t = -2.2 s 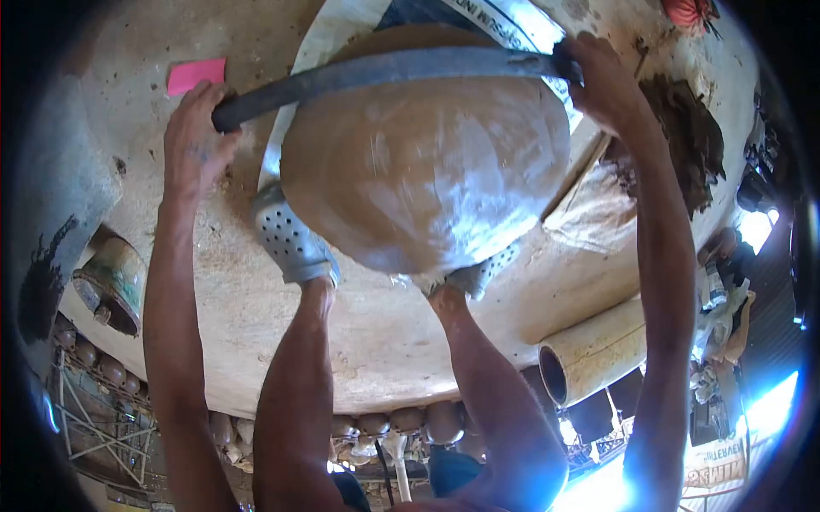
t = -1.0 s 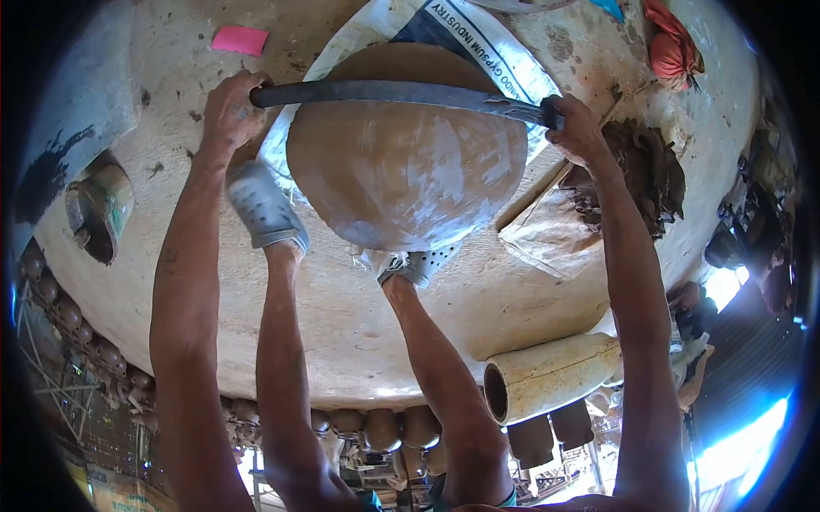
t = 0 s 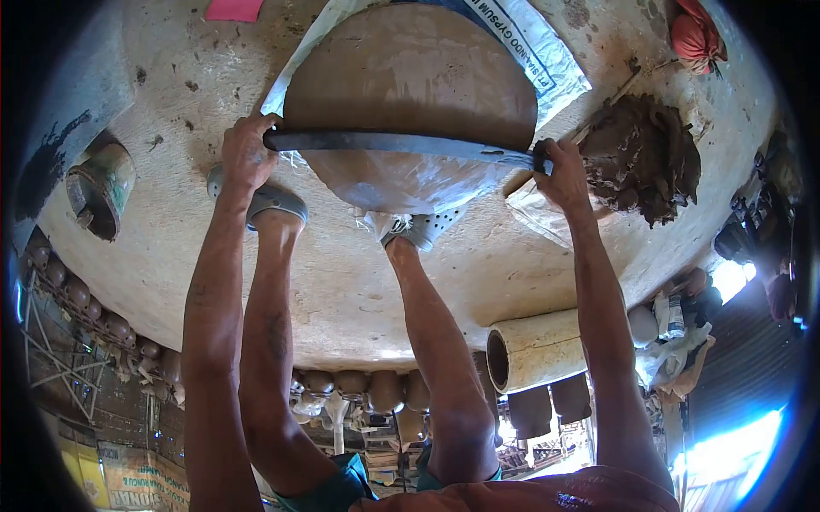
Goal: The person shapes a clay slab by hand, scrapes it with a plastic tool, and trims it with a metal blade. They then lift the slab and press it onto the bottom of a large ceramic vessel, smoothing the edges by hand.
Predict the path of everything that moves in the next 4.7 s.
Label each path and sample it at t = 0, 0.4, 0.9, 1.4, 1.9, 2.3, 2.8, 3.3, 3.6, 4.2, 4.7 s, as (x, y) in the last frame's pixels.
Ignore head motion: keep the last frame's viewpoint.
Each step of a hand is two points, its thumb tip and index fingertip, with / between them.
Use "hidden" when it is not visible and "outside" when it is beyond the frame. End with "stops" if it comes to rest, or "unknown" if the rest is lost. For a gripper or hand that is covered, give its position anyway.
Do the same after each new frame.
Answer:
long dark cutting blade: (407, 143) (402, 180) (390, 246) (281, 130) (212, 11) outside stops
round clay slab: (410, 108) (410, 108) (410, 108) (410, 108) (410, 108) (420, 113) (421, 115) (427, 167) (416, 302) (343, 417) (403, 439)
left hand: (270, 143)/(276, 116) (278, 176)/(285, 154) (295, 235)/(308, 193) (163, 205)/(129, 178) (234, 169)/(232, 147) (328, 87)/(301, 54) (331, 79)/(298, 56) (345, 219)/(347, 170) (326, 427)/(365, 424) (360, 496)/(383, 487) (415, 476)/(428, 472)
right hand: (539, 169)/(541, 144) (527, 198)/(526, 177) (482, 271)/(483, 255) (409, 258)/(414, 233) (215, 65)/(235, 35) (448, 23)/outside (434, 61)/(444, 19) (509, 197)/(493, 170) (482, 447)/(482, 442) (391, 476)/(403, 472) (410, 475)/(422, 471)

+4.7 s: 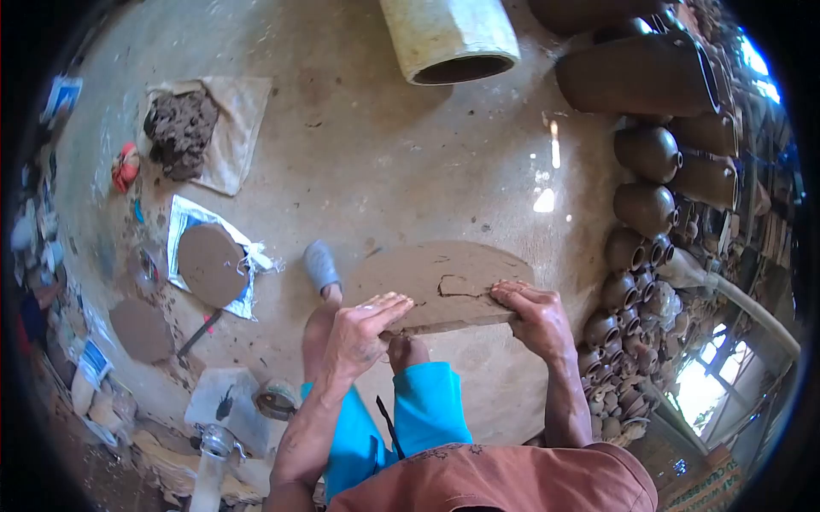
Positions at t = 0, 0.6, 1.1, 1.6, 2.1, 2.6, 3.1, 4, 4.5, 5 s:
round clay slab: (438, 285) (499, 153) (485, 109) (467, 100) (466, 74) (463, 68) stops
left hand: (386, 326)/(408, 297) (468, 157)/(489, 138) (459, 100)/(477, 85) (446, 89)/(458, 74) (453, 72)/(451, 65) (452, 71)/(448, 60) (448, 71)/(447, 56) (449, 70)/(452, 57) (450, 70)/(448, 56) (453, 67)/(453, 38)
right hand: (514, 313)/(495, 289) (561, 165)/(546, 144) (535, 96)/(521, 83) (512, 81)/(501, 71) (504, 71)/(505, 63) (502, 69)/(503, 59) (501, 70)/(503, 57) (501, 69)/(503, 58) (502, 65)/(514, 57) (504, 66)/(512, 37)

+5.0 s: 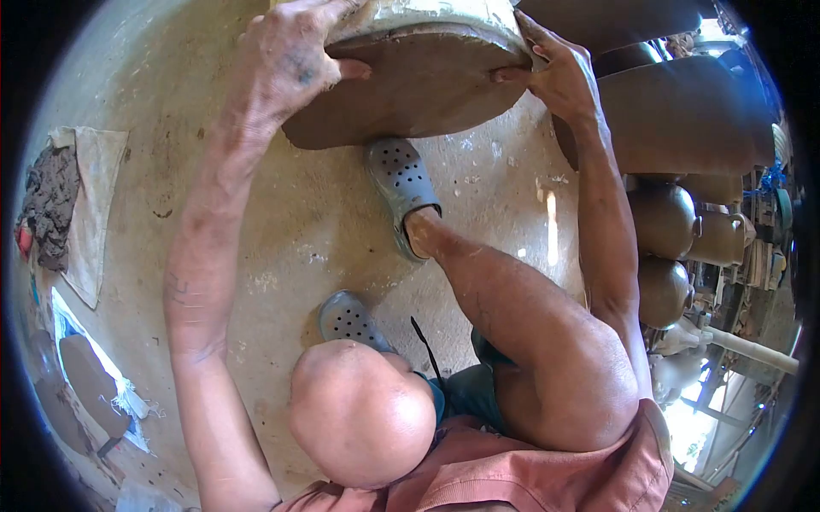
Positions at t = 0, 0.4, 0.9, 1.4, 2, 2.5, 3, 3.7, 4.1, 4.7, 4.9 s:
round clay slab: (413, 87) (406, 90) (406, 92) (411, 95) (421, 96) (429, 105) (437, 104) (442, 109) (442, 109) (439, 111) (450, 104)
left hand: (373, 67)/outside (373, 53)/outside (374, 71)/outside (405, 46)/outside (427, 44)/outside (446, 17)/outside (470, 48)/outside (480, 46)/(500, 12) (505, 44)/(506, 18) (503, 41)/(508, 21) (500, 52)/(513, 17)
right hand: (502, 76)/(522, 10) (499, 67)/(514, 6) (499, 65)/(515, 6) (497, 68)/(515, 8) (498, 67)/(515, 11) (495, 68)/(513, 11) (498, 67)/(515, 12) (497, 67)/(514, 12) (497, 68)/(513, 15) (500, 65)/(517, 15) (501, 91)/(540, 24)

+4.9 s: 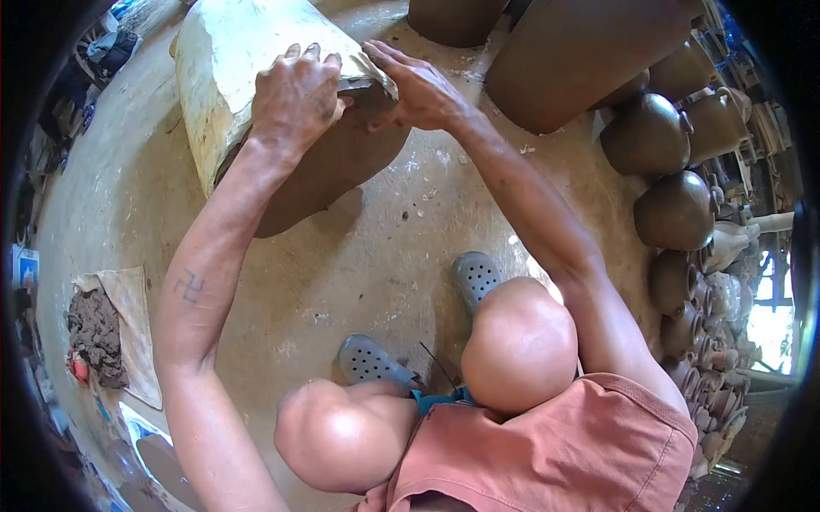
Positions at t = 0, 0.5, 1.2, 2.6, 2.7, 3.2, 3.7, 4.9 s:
round clay slab: (327, 160) (342, 141) (352, 135) (363, 134) (341, 144) (356, 135) (355, 137) (313, 159)
left hand: (339, 94)/(329, 59) (336, 94)/(336, 53) (335, 98)/(339, 53) (334, 98)/(349, 50) unknown
right hand: (368, 121)/(362, 44) (374, 108)/(375, 52) (384, 123)/(391, 68) (389, 134)/(394, 90) (384, 136)/(395, 87) (386, 149)/(391, 103) (381, 152)/(387, 119) (432, 64)/(426, 38)

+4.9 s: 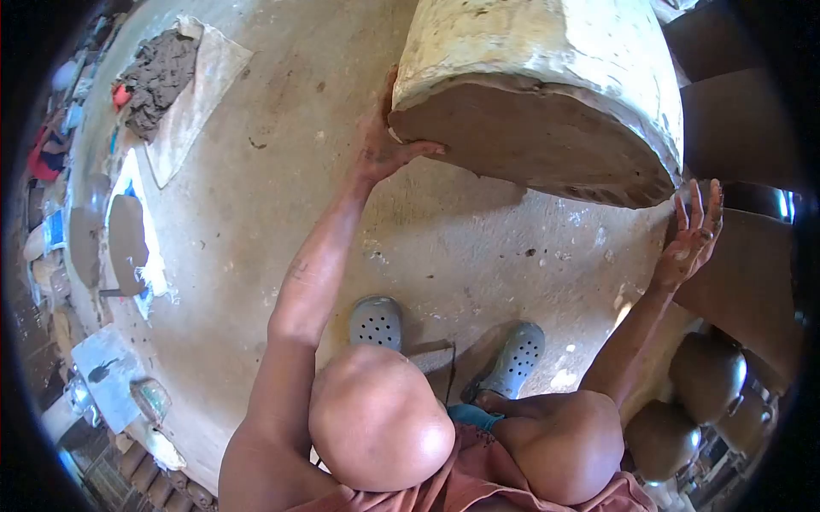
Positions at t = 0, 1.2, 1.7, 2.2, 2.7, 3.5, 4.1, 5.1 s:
round clay slab: (532, 141) (513, 140) (519, 140) (522, 141) (530, 148) (542, 150) (542, 157) (529, 138)
left hand: (444, 151)/(395, 65) (431, 139)/(400, 45) (431, 134)/(408, 38) (436, 127)/(420, 32) (444, 119)/(436, 24) (469, 120)/(494, 17) (472, 111)/(508, 19) (418, 144)/(404, 79)
right hand: (713, 229)/(718, 185) (702, 74)/(682, 54) (678, 75)/(669, 50) (674, 76)/(671, 52) (672, 72)/(670, 52) (666, 73)/(673, 56) (671, 80)/(676, 68) (616, 189)/(651, 164)

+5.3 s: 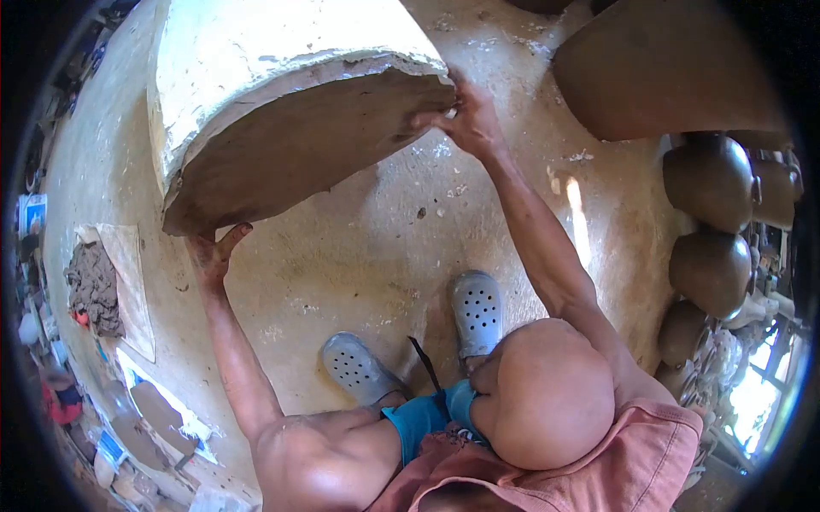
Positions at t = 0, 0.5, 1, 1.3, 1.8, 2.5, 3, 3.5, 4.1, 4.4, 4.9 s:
left hand: (245, 223)/(208, 188) (241, 223)/(204, 187) (251, 223)/(218, 192) (250, 225)/(223, 196) (267, 207)/(242, 192) (281, 223)/(267, 200) (290, 194)/(267, 187) (299, 197)/(271, 190) (300, 194)/(273, 198) (317, 204)/(304, 224) (306, 187)/(297, 215)
right hand: (410, 122)/(426, 59) (403, 133)/(420, 78) (399, 134)/(411, 102) (398, 134)/(408, 113) (386, 142)/(400, 123) (389, 148)/(407, 131) (390, 141)/(409, 130) (370, 157)/(396, 161) (372, 159)/(393, 160) (359, 166)/(382, 165) (359, 159)/(380, 158)

